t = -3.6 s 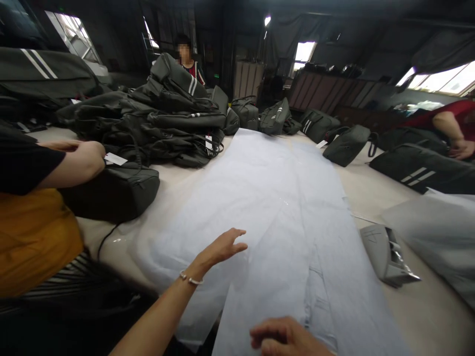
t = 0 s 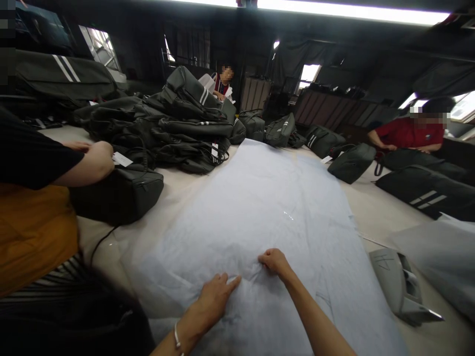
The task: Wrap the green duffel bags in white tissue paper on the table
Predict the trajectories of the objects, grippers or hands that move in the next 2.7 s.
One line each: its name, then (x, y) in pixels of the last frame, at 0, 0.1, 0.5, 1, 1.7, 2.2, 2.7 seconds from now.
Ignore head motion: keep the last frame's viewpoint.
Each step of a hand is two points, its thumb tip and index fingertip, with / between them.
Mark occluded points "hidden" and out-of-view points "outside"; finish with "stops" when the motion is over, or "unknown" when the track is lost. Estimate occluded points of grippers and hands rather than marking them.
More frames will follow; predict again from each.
white tissue paper sheet: (263, 237) (263, 237) (263, 237) (263, 237) (264, 224) (263, 222) (269, 223)
left hand: (217, 302)/(240, 278) (220, 299)/(240, 278) (221, 292)/(239, 279) (234, 292)/(245, 270) (269, 264)/(268, 242) (218, 266)/(223, 249) (255, 259)/(260, 238)
right hand: (257, 252)/(262, 262) (256, 253)/(263, 262) (264, 254)/(276, 257) (256, 250)/(263, 237) (280, 227)/(281, 216) unknown

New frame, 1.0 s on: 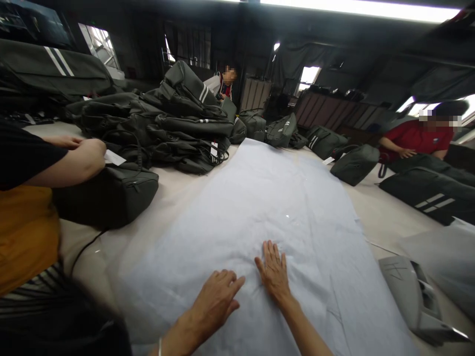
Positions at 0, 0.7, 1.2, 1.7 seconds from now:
white tissue paper sheet: (260, 237) (269, 229) (268, 227) (274, 228)
left hand: (235, 310)/(247, 284) (273, 276)/(271, 250) (216, 278)/(223, 258) (258, 269)/(263, 246)
right hand: (258, 259)/(266, 244) (284, 233)/(284, 221) unknown

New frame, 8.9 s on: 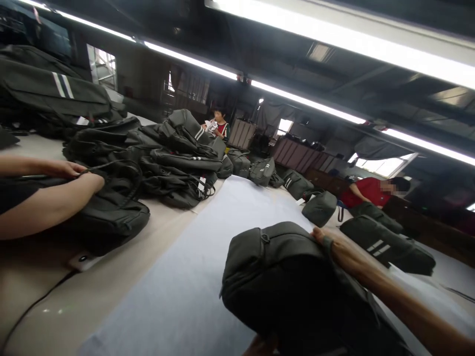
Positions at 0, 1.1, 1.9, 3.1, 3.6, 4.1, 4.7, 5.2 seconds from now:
green duffel bag with white stripes: (301, 292) (279, 256) (271, 250) (256, 252) (269, 257) (265, 253) (267, 247) (267, 245)
left hand: (272, 324)/(282, 320) (245, 258)/(257, 267) (239, 251)/(243, 268) (216, 229)/(211, 227) (224, 214)/(225, 219) (217, 215)/(217, 218) (263, 231)/(265, 237) (256, 218)/(258, 221)

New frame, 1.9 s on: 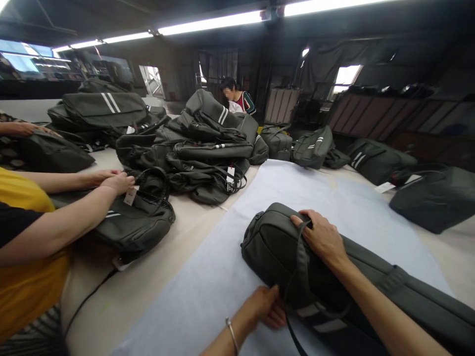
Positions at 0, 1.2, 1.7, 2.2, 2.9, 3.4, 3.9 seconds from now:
green duffel bag with white stripes: (334, 282) (306, 269) (331, 285) (323, 279) (328, 291) stops
left hand: (276, 276)/(286, 300) (245, 236)/(240, 229) (253, 216)/(257, 221) (243, 218)/(246, 221) (319, 279)/(324, 289) (302, 245)/(305, 251) outside
right hand: (294, 218)/(298, 216) outside outside/(438, 349) outside/(444, 351) (375, 288)/(357, 276) (370, 321)/(362, 318) (401, 292)/(385, 302)

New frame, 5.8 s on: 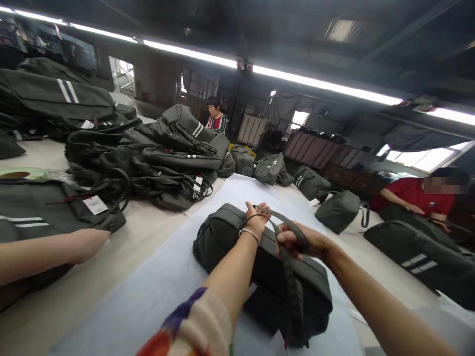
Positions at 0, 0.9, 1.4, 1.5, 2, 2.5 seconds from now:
green duffel bag with white stripes: (263, 270) (261, 270) (261, 266) (261, 266) (260, 262) (260, 256)
right hand: (276, 242)/(281, 248) (285, 247)/(272, 240) (276, 249)/(272, 249) (282, 242)/(278, 242) (264, 262)/(252, 256) (298, 215)/(302, 222)

